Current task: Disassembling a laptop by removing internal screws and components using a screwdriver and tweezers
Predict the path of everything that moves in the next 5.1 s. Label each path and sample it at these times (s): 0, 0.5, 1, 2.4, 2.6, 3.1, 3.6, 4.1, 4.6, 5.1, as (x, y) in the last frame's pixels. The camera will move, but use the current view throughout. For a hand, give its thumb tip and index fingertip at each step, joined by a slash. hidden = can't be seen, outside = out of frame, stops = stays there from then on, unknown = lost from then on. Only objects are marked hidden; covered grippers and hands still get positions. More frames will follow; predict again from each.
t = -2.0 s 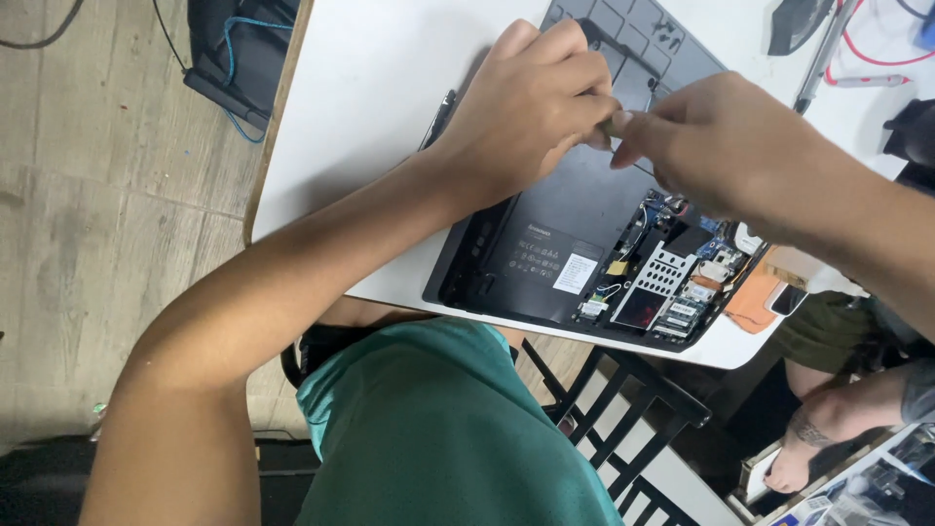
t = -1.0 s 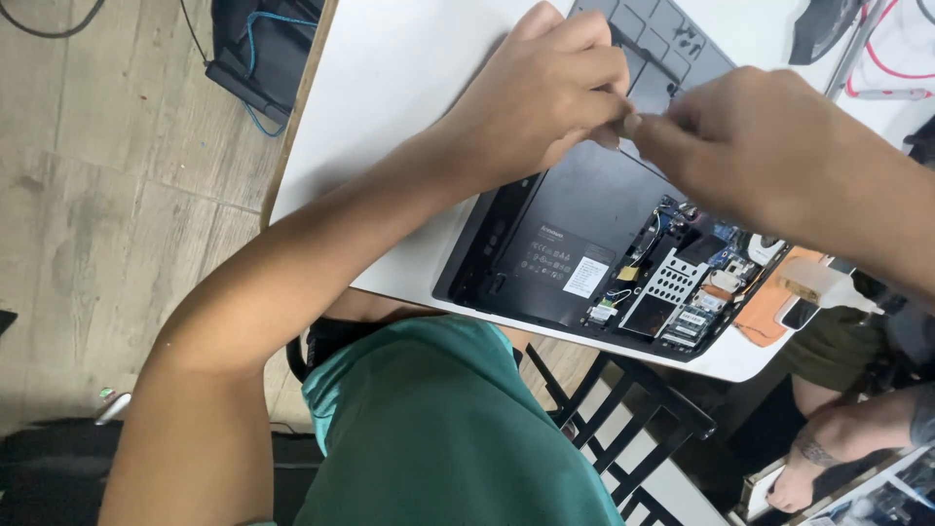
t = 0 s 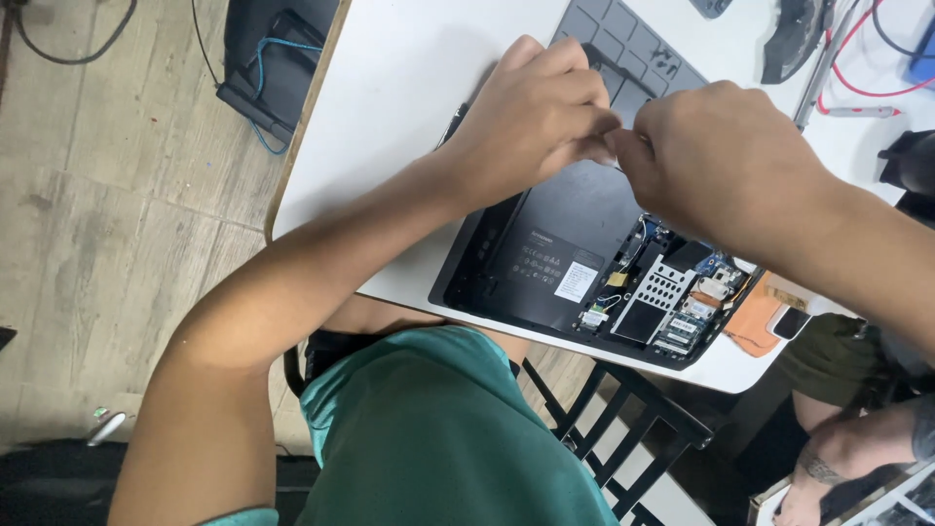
green precision screwdriver: hidden hidden hidden (639, 126) (646, 130) (665, 139) (652, 134) (645, 131) (638, 127) (642, 116)
left hand: (622, 149)/(605, 134) (607, 139)/(595, 146) (597, 136)/(600, 141) (627, 143)/(614, 113) (603, 137)/(629, 111) (610, 130)/(608, 122) (612, 139)/(617, 129) (598, 134)/(608, 129) (616, 141)/(630, 126) (624, 129)/(609, 115)
right hand: (613, 137)/(677, 182) (644, 164)/(662, 178) (652, 147)/(636, 174) (682, 136)/(678, 99) (665, 135)/(648, 111) (668, 145)/(686, 110) (643, 159)/(687, 86) (644, 145)/(650, 102) (653, 136)/(677, 101) (637, 133)/(707, 118)

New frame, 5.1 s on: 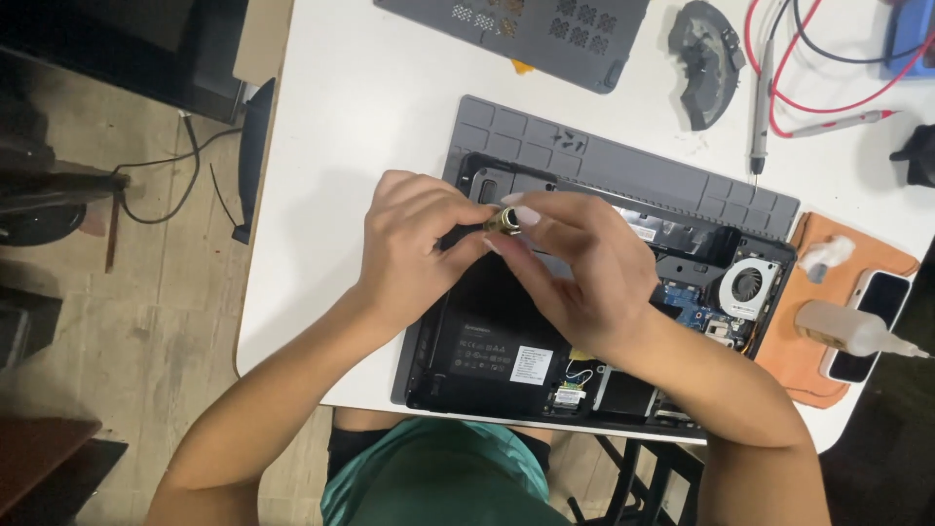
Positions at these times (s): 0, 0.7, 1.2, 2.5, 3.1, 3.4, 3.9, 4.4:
green precision screwdriver: (503, 222) (506, 231) (509, 223) (520, 233) (518, 229) (510, 231) (497, 234) (514, 234)
left hand: (506, 229)/(490, 220) (493, 223)/(503, 221) (510, 230)/(486, 224) (530, 246)/(501, 229) (527, 242)/(497, 231) (497, 245)/(512, 230) (523, 258)/(512, 213) (525, 245)/(534, 210)
right hand: (491, 243)/(531, 227) (495, 243)/(529, 221) (501, 238)/(505, 222) (502, 242)/(524, 217) (506, 237)/(536, 221) (527, 230)/(486, 241) (507, 242)/(508, 221) (516, 247)/(551, 215)

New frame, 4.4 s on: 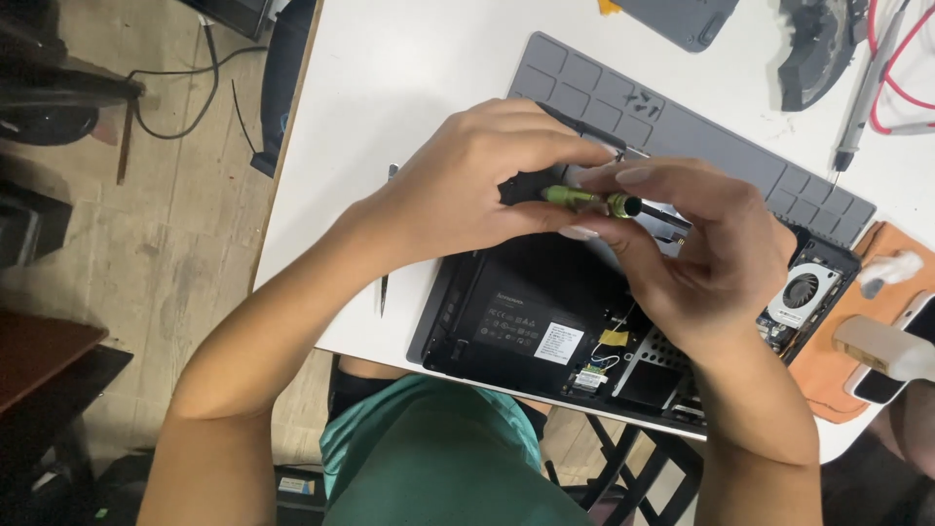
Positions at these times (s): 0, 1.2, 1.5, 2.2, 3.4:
left hand: (589, 215)/(607, 175) (574, 205)/(597, 195) (593, 213)/(555, 189) (594, 209)/(549, 189) (594, 213)/(550, 183)
right hand: (586, 216)/(641, 184) (599, 220)/(629, 192) (575, 232)/(608, 203) (577, 226)/(607, 190) (581, 211)/(617, 178)

